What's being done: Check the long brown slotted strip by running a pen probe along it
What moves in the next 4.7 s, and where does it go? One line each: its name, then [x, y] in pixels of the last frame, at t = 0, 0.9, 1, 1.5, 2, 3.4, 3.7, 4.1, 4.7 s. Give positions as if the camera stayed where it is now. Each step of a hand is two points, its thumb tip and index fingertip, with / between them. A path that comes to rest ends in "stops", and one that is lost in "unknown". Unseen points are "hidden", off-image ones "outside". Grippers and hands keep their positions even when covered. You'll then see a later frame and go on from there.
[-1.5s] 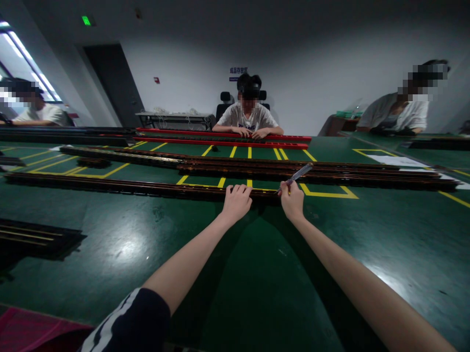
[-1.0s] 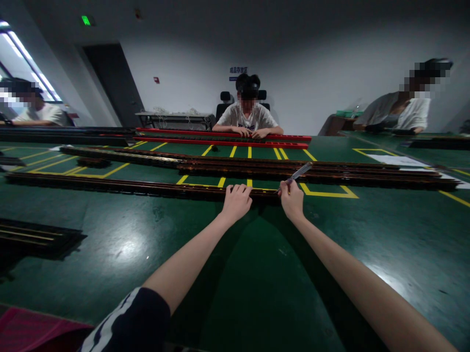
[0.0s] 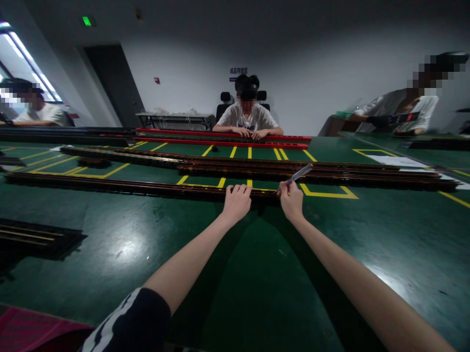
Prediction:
translucent pen probe: [297, 176] [298, 177] [297, 177] [296, 177] [298, 176] [304, 182] [290, 196] [276, 202] [280, 199]
right hand: [281, 179]/[280, 189] [282, 179]/[279, 188] [282, 179]/[279, 189] [280, 179]/[278, 189] [283, 179]/[281, 188] [288, 182]/[283, 187] [280, 184]/[276, 187] [268, 200]/[270, 198] [281, 201]/[275, 195]

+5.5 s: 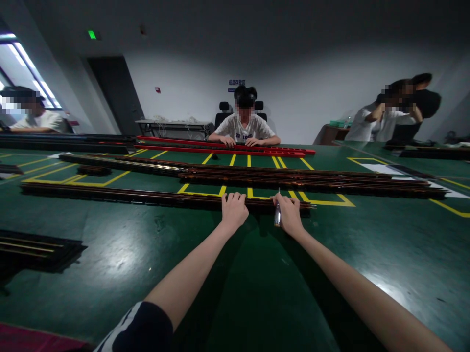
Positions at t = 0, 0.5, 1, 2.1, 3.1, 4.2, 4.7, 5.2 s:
long brown slotted strip: [164, 199] [172, 200] [183, 201] [194, 202] [219, 203] [248, 205] [258, 206] [265, 207]

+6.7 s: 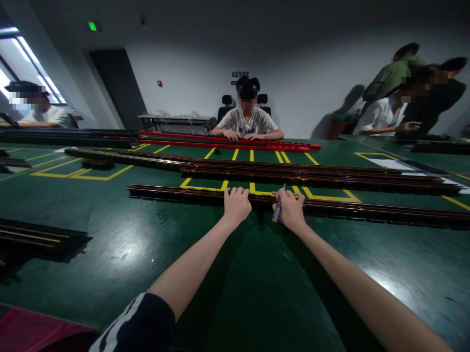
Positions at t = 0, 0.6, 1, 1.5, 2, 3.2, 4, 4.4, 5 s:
long brown slotted strip: [300, 206] [313, 209] [326, 209] [333, 210] [342, 210] [346, 223] [327, 223] [321, 222] [287, 216]
translucent pen probe: [278, 207] [280, 208] [279, 213] [278, 212] [278, 212] [287, 224] [294, 228] [298, 224] [254, 197]
left hand: [246, 197]/[250, 193] [246, 197]/[250, 193] [247, 197]/[250, 193] [247, 197]/[251, 193] [247, 198]/[250, 194] [251, 207]/[251, 200] [223, 199]/[223, 194] [169, 191]/[171, 197] [171, 194]/[173, 200]
right hand: [278, 205]/[277, 202] [277, 204]/[276, 202] [280, 206]/[274, 205] [280, 203]/[273, 204] [272, 204]/[272, 202] [276, 212]/[276, 211] [287, 215]/[281, 212] [282, 218]/[286, 216] [235, 192]/[236, 190]

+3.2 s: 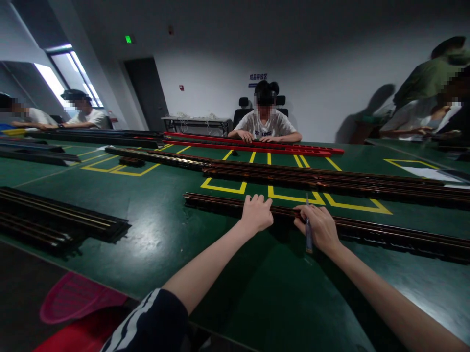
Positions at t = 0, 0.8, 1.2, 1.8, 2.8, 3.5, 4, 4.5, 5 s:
long brown slotted strip: [375, 234] [353, 232] [347, 231] [307, 222] [303, 221] [307, 223] stops
translucent pen probe: [308, 230] [315, 234] [320, 230] [276, 200] [226, 180] [221, 185] [224, 183] [224, 184] [232, 185]
left hand: [270, 209]/[270, 203] [244, 200]/[243, 195] [194, 189]/[195, 194] [194, 192]/[196, 197] stops
right hand: [297, 216]/[297, 215] [308, 220]/[302, 217] [303, 223]/[307, 222] [258, 194]/[257, 192] [210, 182]/[213, 184] [208, 187]/[210, 189] [213, 186]/[213, 189] [212, 185]/[212, 189] [219, 186]/[221, 190]

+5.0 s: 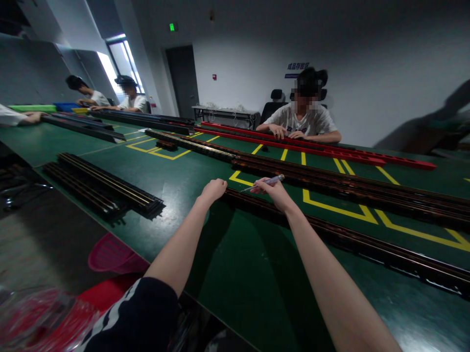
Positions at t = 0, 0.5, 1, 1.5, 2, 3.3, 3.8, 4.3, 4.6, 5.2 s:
translucent pen probe: [267, 183] [270, 183] [272, 183] [272, 183] [271, 183] [277, 183] [288, 187] [290, 187] stops
left hand: [223, 183]/[225, 190] [223, 184]/[225, 190] [223, 184]/[225, 190] [223, 185]/[225, 189] [223, 185]/[224, 189] [242, 187]/[241, 193] [243, 187]/[241, 195] [243, 188]/[242, 195] [243, 188]/[242, 195] [253, 192]/[251, 197]
right hand: [253, 182]/[254, 186] [257, 182]/[257, 187] [260, 182]/[260, 186] [262, 183]/[261, 187] [259, 184]/[259, 187] [265, 183]/[264, 187] [276, 187]/[274, 192] [277, 188]/[277, 192] stops

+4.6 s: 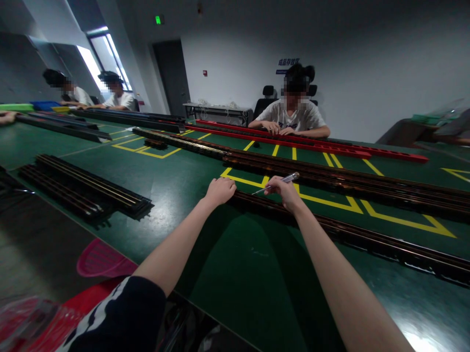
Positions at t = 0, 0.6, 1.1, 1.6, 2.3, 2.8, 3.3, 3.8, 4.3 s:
long brown slotted strip: [344, 235] [345, 233] [344, 231] [338, 230] [336, 230] stops
left hand: [234, 184]/[233, 192] [244, 188]/[242, 193] [242, 186]/[241, 192] [235, 183]/[234, 190] [245, 187]/[242, 194] stops

